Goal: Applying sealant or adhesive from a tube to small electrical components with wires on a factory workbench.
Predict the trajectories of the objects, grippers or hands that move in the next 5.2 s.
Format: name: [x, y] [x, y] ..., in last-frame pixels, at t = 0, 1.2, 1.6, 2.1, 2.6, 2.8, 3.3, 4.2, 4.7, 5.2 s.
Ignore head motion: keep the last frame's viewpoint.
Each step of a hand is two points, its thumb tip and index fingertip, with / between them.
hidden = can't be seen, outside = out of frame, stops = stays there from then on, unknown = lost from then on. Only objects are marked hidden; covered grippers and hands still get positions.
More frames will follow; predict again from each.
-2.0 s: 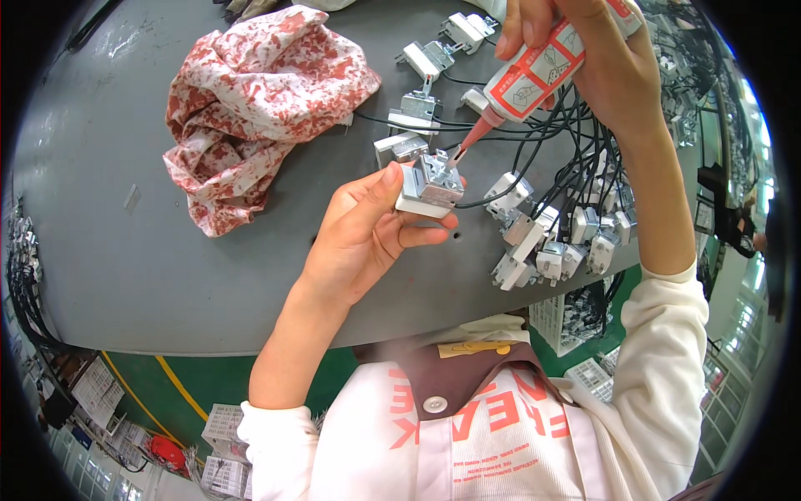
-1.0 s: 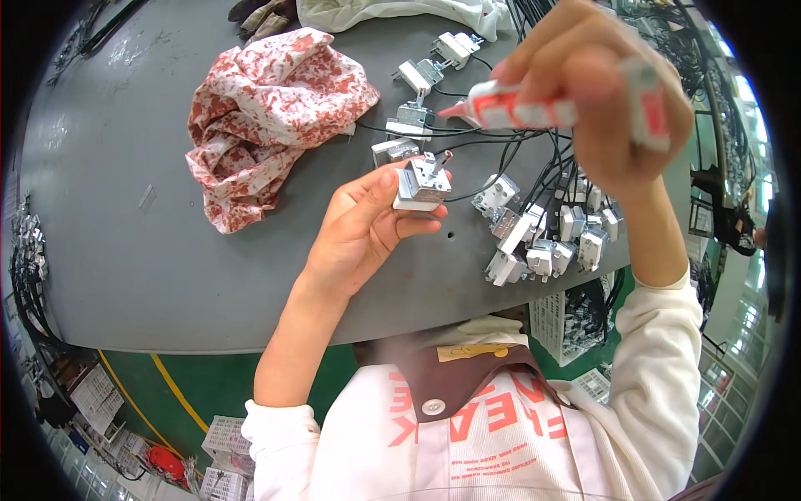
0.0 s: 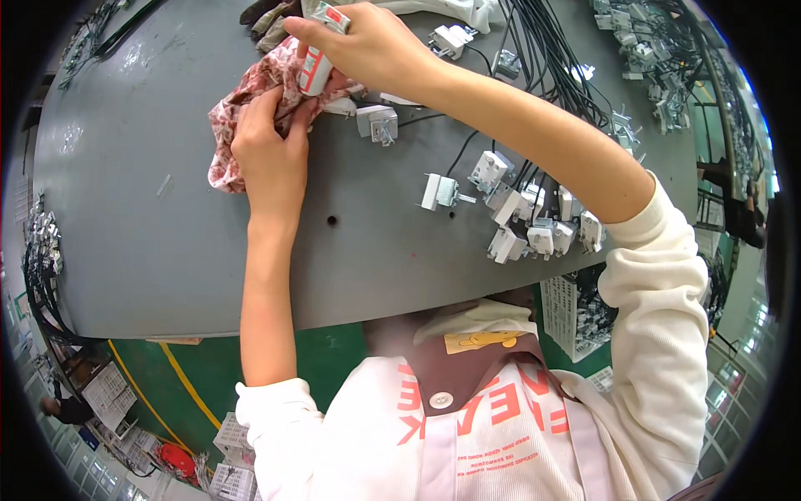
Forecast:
red and white sealant tube: [319, 53] [547, 128] [560, 138] [567, 134] [572, 49] [556, 36] [548, 37] [536, 35] [542, 40] [534, 40]
red-stained white cloth: [265, 106] [286, 104] stops
white and metal wired component: [441, 192] [412, 142] [425, 141] stops
white and metal wired component: [489, 172] [489, 172] [500, 182] [467, 132] [453, 119] [450, 122] [451, 124] stops
left hand: [310, 104]/[274, 93] [436, 199]/[440, 162] [470, 190]/[515, 151] [458, 138]/[459, 113] [416, 92]/[457, 114] [418, 98]/[455, 122] stops
right hand: [292, 19]/[335, 48] [544, 63]/[533, 102] [559, 72]/[554, 112] [568, 77]/[567, 116] outside/[620, 31] outside/[561, 8] outside/[544, 7] outside/[532, 12] outside/[535, 7] [565, 5]/[535, 13]

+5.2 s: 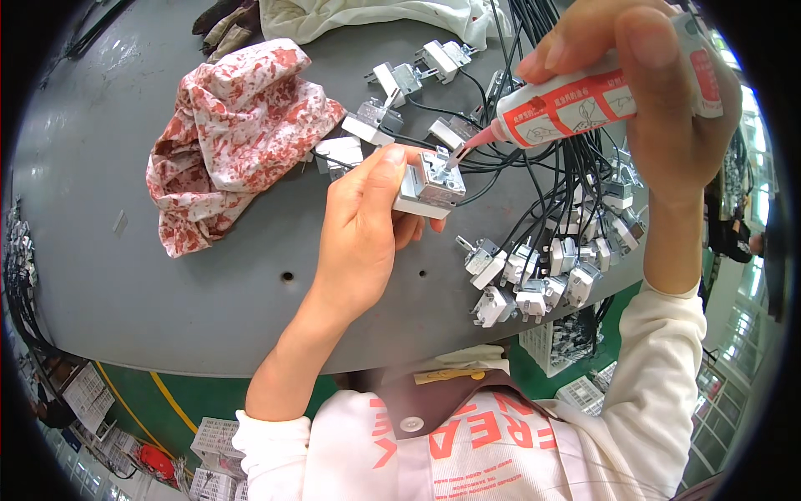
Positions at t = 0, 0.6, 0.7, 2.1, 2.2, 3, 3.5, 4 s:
red and white sealant tube: [578, 103] [662, 99] [663, 100] [623, 134] [614, 120] [595, 116] [589, 136] [561, 136]
white and metal wired component: [431, 184] [444, 132] [441, 121] [424, 166] stops
white and metal wired component: [483, 262] [483, 262] [483, 262] [462, 216] [452, 214] [463, 216] [468, 217] [462, 214]
left hand: [394, 146]/[435, 174] [428, 94]/[440, 123] [427, 86]/[439, 115] [463, 246]/[435, 198] [453, 243]/[429, 193] [461, 244]/[441, 195] stops

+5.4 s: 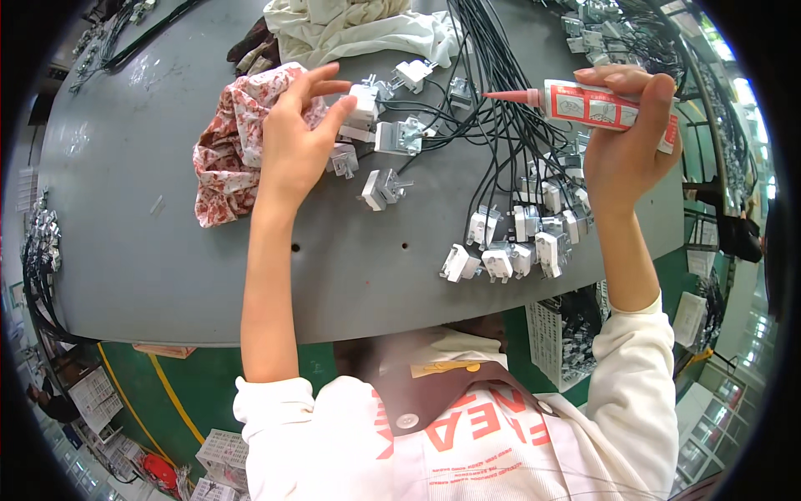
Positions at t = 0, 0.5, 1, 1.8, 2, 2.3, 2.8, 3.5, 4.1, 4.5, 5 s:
red and white sealant tube: [596, 108] [581, 146] [556, 170] [444, 112] [437, 116] [435, 118] [403, 129] [397, 142] [410, 154] [413, 160] [497, 151]
white and metal wired component: [459, 263] [464, 262] [383, 229] [397, 224] [400, 225] [400, 225] [402, 225] [403, 225] [393, 223] [385, 221] [375, 218]
left hand: [350, 99]/[335, 73] [468, 281]/[466, 230] [349, 206]/[406, 228] [365, 192]/[418, 232] stops
right hand: [667, 93]/[615, 79] [628, 102]/[599, 116] [621, 111]/[576, 137] [430, 18]/[431, 86] [475, 19]/[447, 90] [412, 30]/[422, 92] [354, 58]/[395, 101] [348, 99]/[374, 108] [370, 122]/[411, 115] [379, 137]/[436, 134] [568, 204]/[529, 132]

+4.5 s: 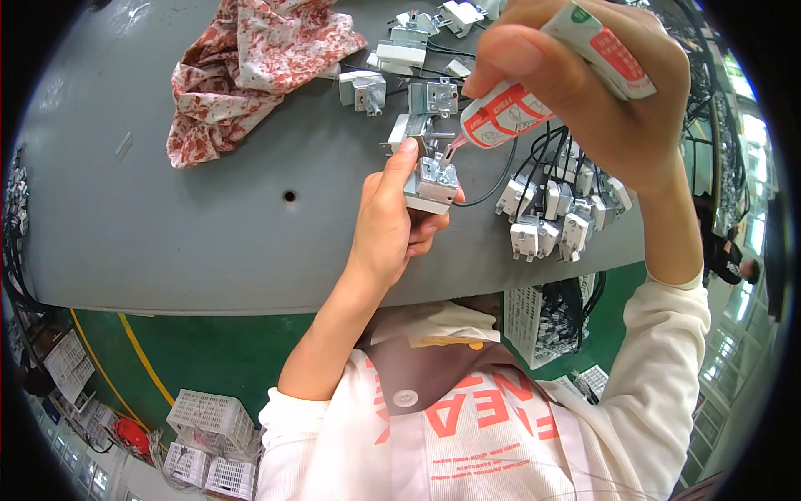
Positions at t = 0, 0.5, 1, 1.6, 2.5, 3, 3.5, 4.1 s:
red and white sealant tube: [516, 105] [620, 128] [632, 123] [631, 140] [626, 132] [598, 78] [568, 51] [549, 51]
white and metal wired component: [409, 177] [398, 173] [390, 166] stops
white and metal wired component: [516, 197] [516, 197] [516, 197] [512, 197] [476, 186] [459, 149] stops
right hand: [494, 58]/[537, 81] [695, 217]/[646, 120] [696, 114]/[658, 102] [683, 115]/[656, 119] [681, 99]/[651, 108] unknown

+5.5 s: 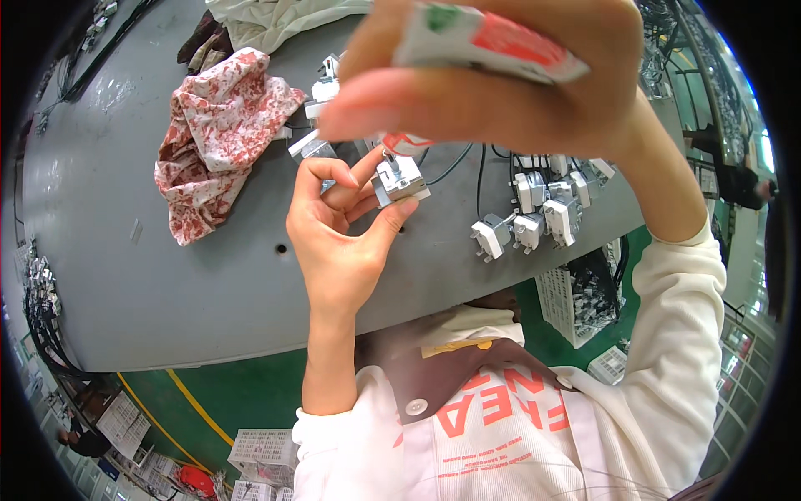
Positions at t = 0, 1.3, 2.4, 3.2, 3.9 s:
red and white sealant tube: [463, 56] [610, 136] [556, 120] [526, 121] [506, 119]
white and metal wired component: [399, 180] [340, 82] stops
white and metal wired component: [491, 237] [491, 237] [405, 228] stops
left hand: [408, 202]/[352, 182] [362, 126]/[314, 77] [357, 217]/[407, 209] [360, 209]/[413, 209] [364, 207]/[418, 210]
right hand: [519, 112]/[494, 67] [666, 123]/[629, 117] [639, 31]/[577, 80] [583, 8]/[530, 76] [518, 0]/[499, 74]

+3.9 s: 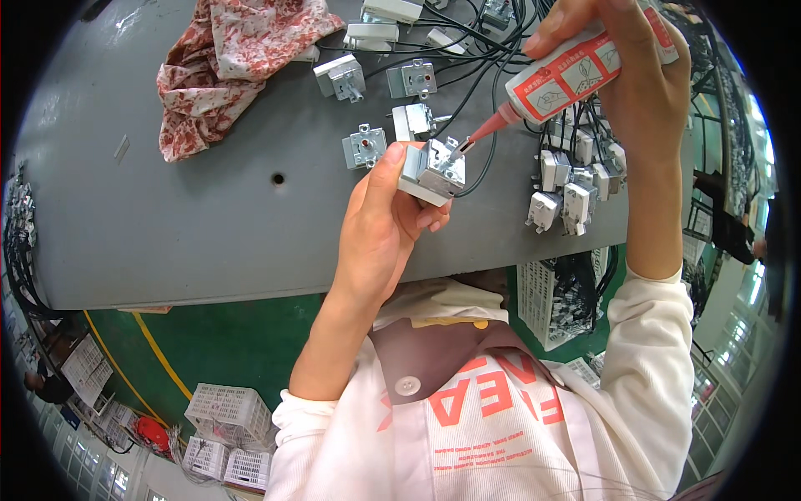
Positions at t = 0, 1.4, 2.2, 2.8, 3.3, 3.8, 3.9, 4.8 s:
red and white sealant tube: [569, 73] [573, 153] [660, 162] [645, 192] [639, 178] [598, 139] [596, 138] [589, 136]
white and metal wired component: [433, 172] [431, 167] [335, 114] stops
white and metal wired component: [543, 210] [543, 210] [543, 210] [490, 255] [439, 173] stops
left hand: [386, 141]/[441, 159] [381, 141]/[432, 149] [464, 221]/[422, 185] [494, 254]/[486, 207] [401, 132]/[461, 196] [403, 128]/[462, 195] [404, 126]/[461, 194] [412, 125]/[467, 197]
right hand: outside/[568, 33] [587, 233]/[586, 122] [702, 145]/[681, 143] [687, 173]/[666, 180] [722, 165]/[672, 150] [698, 136]/[615, 109] [699, 135]/[615, 107] [686, 120]/[602, 104]

